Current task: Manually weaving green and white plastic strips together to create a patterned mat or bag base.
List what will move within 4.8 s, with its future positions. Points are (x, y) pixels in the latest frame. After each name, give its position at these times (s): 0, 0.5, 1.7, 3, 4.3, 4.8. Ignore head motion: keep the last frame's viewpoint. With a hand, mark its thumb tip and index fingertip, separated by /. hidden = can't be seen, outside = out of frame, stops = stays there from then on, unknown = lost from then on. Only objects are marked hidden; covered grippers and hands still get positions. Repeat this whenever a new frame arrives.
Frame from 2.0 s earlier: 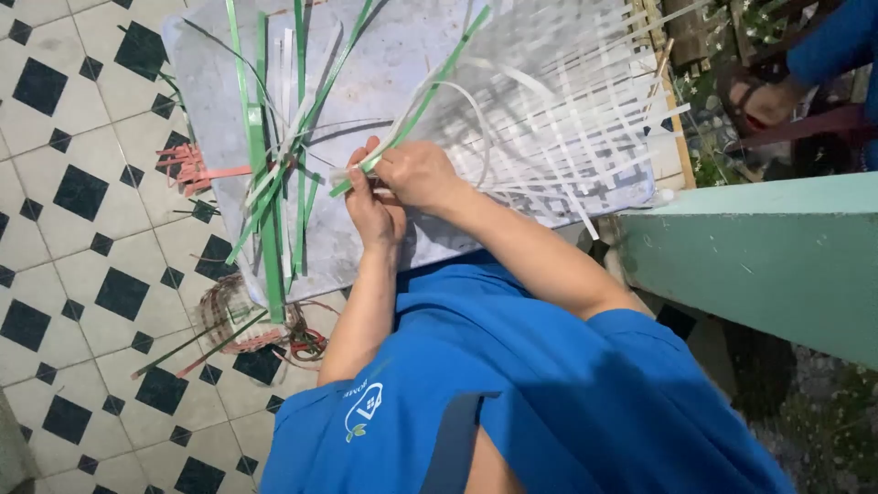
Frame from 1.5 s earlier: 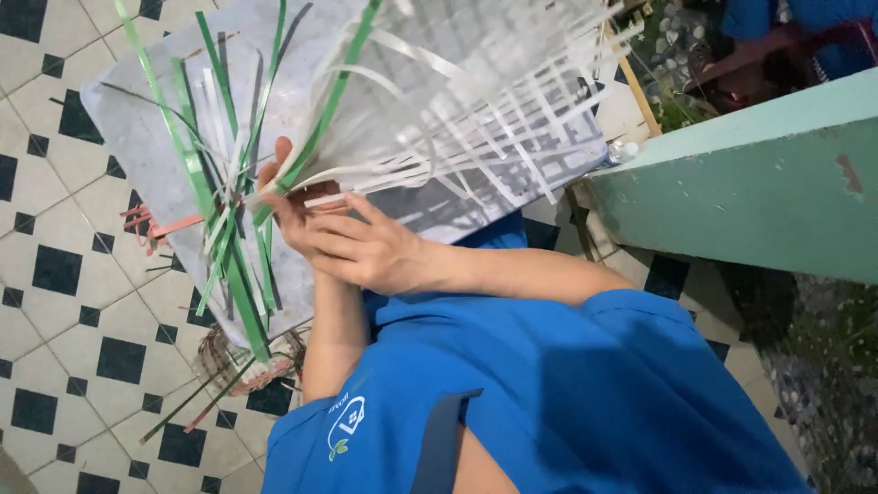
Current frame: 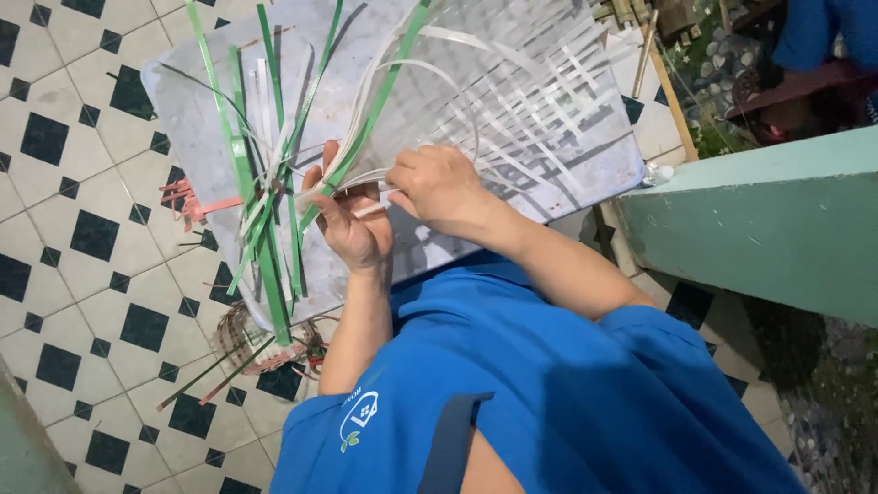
woven white plastic strip panel with green edge strip: (473, 96) (466, 96) (471, 109) (472, 106) (495, 110) (490, 110)
left hand: (313, 200)/(314, 172) (316, 198)/(313, 169) (313, 206)/(311, 182) (321, 205)/(323, 182) (332, 200)/(337, 179) (328, 197)/(330, 176)
right hand: (387, 193)/(400, 187) (383, 184)/(398, 196) (375, 196)/(390, 205) (373, 175)/(375, 186) (378, 186)/(386, 180) (382, 211)/(390, 204)

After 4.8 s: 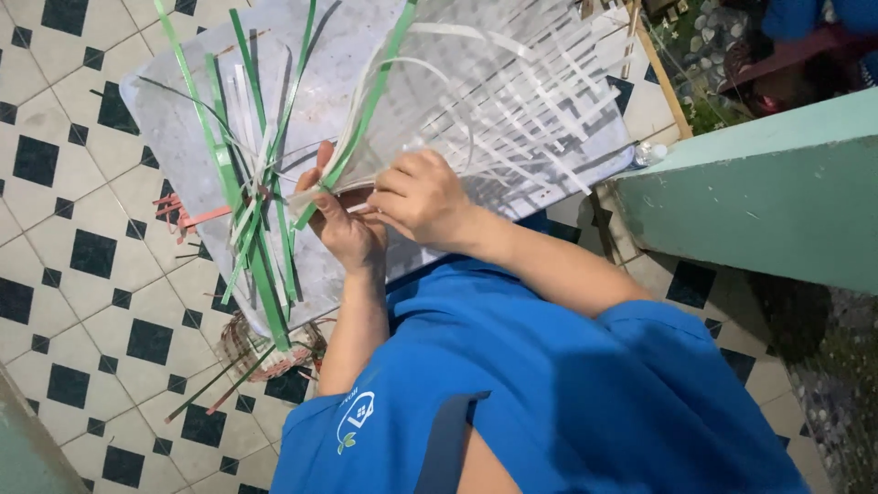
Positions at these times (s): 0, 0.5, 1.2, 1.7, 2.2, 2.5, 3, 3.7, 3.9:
left hand: (313, 199)/(313, 177) (311, 202)/(311, 180) (300, 204)/(303, 180) (303, 201)/(303, 178) (303, 204)/(303, 177) (310, 212)/(309, 185) stops
right hand: (366, 209)/(374, 201) (369, 180)/(363, 179) (368, 197)/(370, 191) (373, 186)/(369, 187) (431, 159)/(410, 159) (434, 168)/(416, 176) (409, 187)/(414, 201) (390, 195)/(382, 199) (380, 195)/(377, 190)

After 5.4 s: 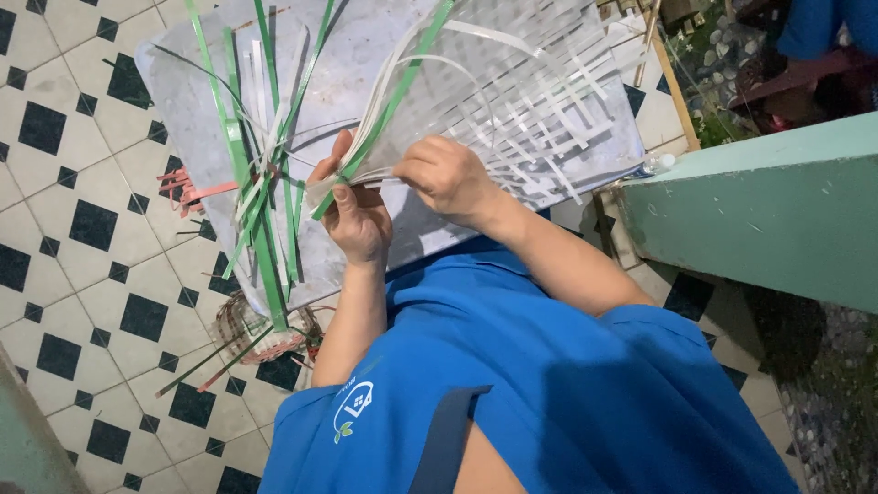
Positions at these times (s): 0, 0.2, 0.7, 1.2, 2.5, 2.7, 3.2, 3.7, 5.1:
woven white plastic strip panel with green edge strip: (483, 96) (484, 96) (496, 99) (505, 102) (492, 105) (491, 106) (497, 102) (485, 97) (482, 93)
left hand: (334, 186)/(333, 162) (334, 187)/(335, 163) (339, 191)/(338, 166) (340, 192)/(339, 167) (329, 189)/(326, 164) (328, 194)/(326, 170) (328, 196)/(325, 171) (320, 192)/(317, 169) (315, 189)/(315, 168)
right hand: (393, 168)/(398, 175) (394, 168)/(401, 176) (400, 170)/(403, 165) (414, 189)/(401, 165) (545, 189)/(535, 186) (523, 168)/(518, 165) (450, 185)/(452, 179) (431, 191)/(429, 182) (405, 179)/(412, 180)

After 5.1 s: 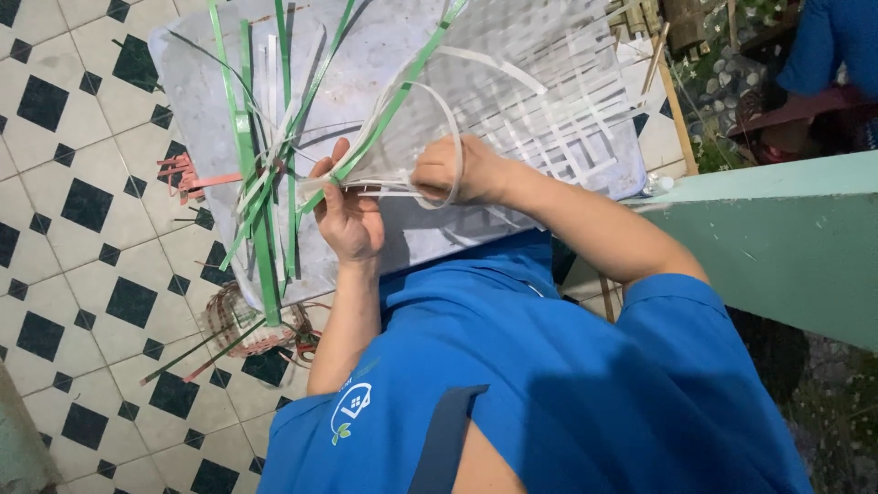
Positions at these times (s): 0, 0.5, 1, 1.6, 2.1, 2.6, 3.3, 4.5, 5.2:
woven white plastic strip panel with green edge strip: (497, 102) (500, 105) (499, 107) (501, 106) (483, 115) (491, 120) (488, 118) (484, 116) (481, 110)
left hand: (323, 184)/(324, 163) (330, 188)/(333, 168) (329, 186)/(329, 168) (357, 181)/(335, 170) (340, 174)/(311, 164) (343, 174)/(314, 165) (340, 174)/(315, 168) (345, 180)/(319, 175) (341, 185)/(317, 178)
right hand: (414, 181)/(420, 182) (408, 175)/(417, 181) (414, 173)/(424, 182) (390, 182)/(400, 184) (521, 152)/(524, 146) (502, 195)/(507, 183) (578, 165)/(576, 152) (553, 167)/(558, 150) (439, 205)/(449, 193)

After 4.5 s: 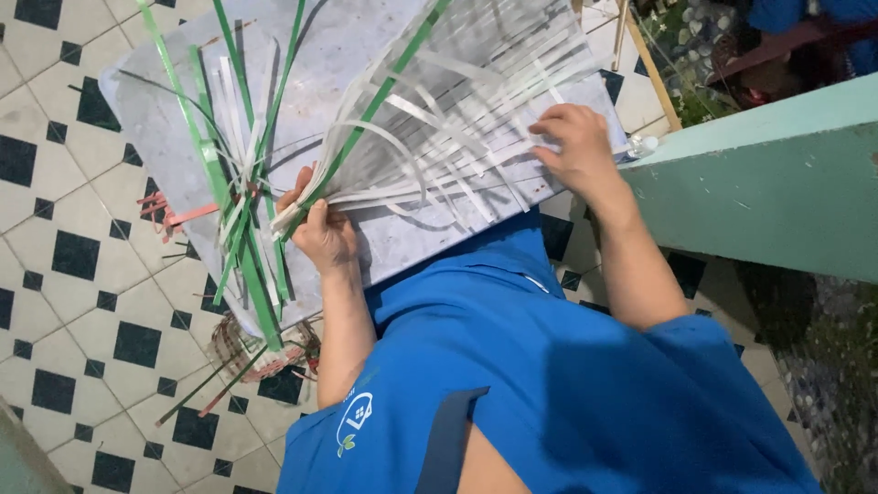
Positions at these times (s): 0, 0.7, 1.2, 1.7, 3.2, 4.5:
woven white plastic strip panel with green edge strip: (453, 113) (449, 107) (429, 97) (434, 91) (440, 102) (451, 107)
left hand: (323, 199)/(295, 198) (319, 204)/(294, 202) (325, 209)/(280, 188) (331, 203)/(284, 187) (334, 204)/(298, 192) (330, 202)/(307, 197)
right hand: (532, 153)/(534, 134) (422, 209)/(431, 195) (401, 202)/(395, 191) (399, 203)/(387, 197) (332, 197)/(348, 201) (334, 206)/(345, 207)

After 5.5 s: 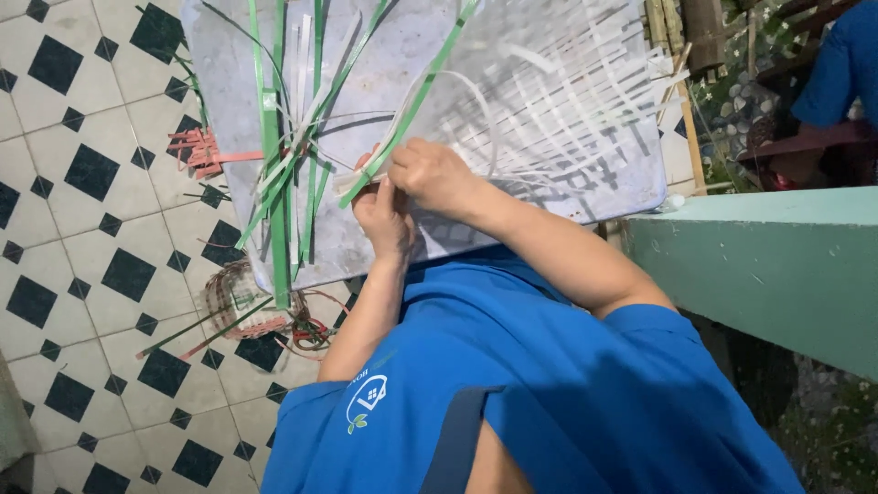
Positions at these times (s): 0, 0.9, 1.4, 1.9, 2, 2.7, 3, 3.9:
woven white plastic strip panel with green edge strip: (524, 102) (525, 99) (521, 96) (524, 100) (520, 99) (510, 75) (510, 71) (477, 58)
left hand: (389, 175)/(366, 158) (374, 170)/(363, 151) (374, 176)/(360, 162) (369, 167)/(383, 166) (364, 164)/(377, 160) (356, 148)/(358, 138) (374, 185)/(367, 171) (370, 131)/(358, 130)
right hand: (396, 172)/(402, 179) (382, 172)/(394, 177) (392, 174)/(403, 182) (397, 192)/(387, 183) (392, 189)/(382, 175) (414, 201)/(404, 154) (410, 197)/(402, 157) (382, 149)/(397, 150)

